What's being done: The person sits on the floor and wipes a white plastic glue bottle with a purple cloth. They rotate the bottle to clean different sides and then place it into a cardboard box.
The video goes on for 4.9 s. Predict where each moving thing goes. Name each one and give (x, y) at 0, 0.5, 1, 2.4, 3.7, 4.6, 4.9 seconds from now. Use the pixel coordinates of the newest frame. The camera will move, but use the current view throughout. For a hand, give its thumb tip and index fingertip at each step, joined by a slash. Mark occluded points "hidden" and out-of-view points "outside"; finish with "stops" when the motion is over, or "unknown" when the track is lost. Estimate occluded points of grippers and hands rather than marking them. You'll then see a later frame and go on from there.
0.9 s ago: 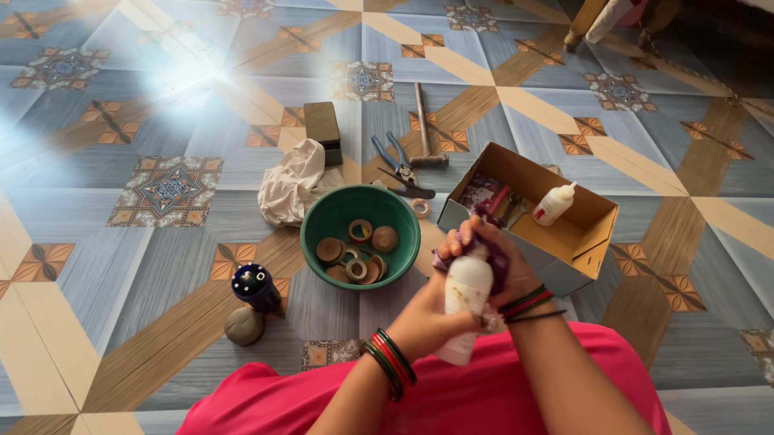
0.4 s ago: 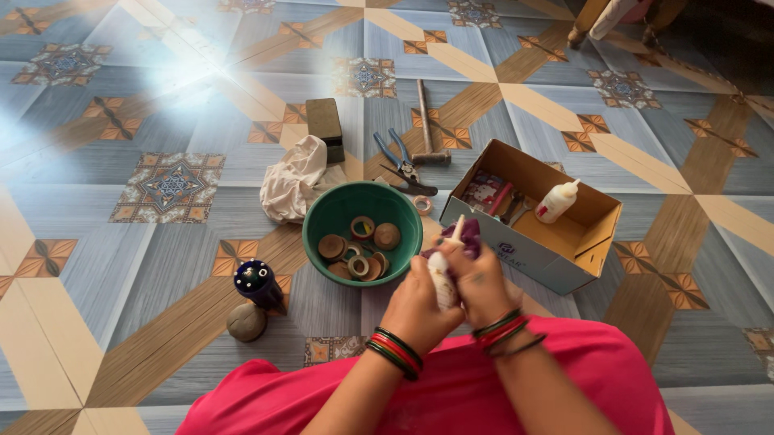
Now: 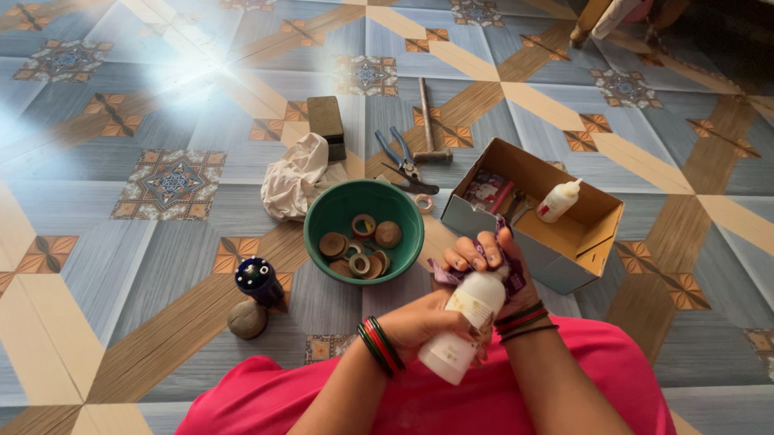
white plastic glue bottle: (464, 321) (450, 274) (463, 316) (402, 259) (432, 265) (388, 242) (393, 240)
purple cloth: (493, 266) (471, 239) (484, 253) (418, 250) (436, 211) (405, 230) (415, 240)
left hand: (474, 327)/(488, 322) (458, 293)/(438, 265) (470, 320)/(493, 307) (428, 278)/(368, 235) (455, 296)/(400, 222) (370, 246)/(386, 231) (377, 240)/(396, 229)
right hand: (508, 228)/(499, 264) (459, 230)/(458, 235) (537, 201)/(516, 254) (398, 274)/(417, 239) (445, 214)/(430, 226) (401, 267)/(394, 226) (391, 284)/(395, 238)

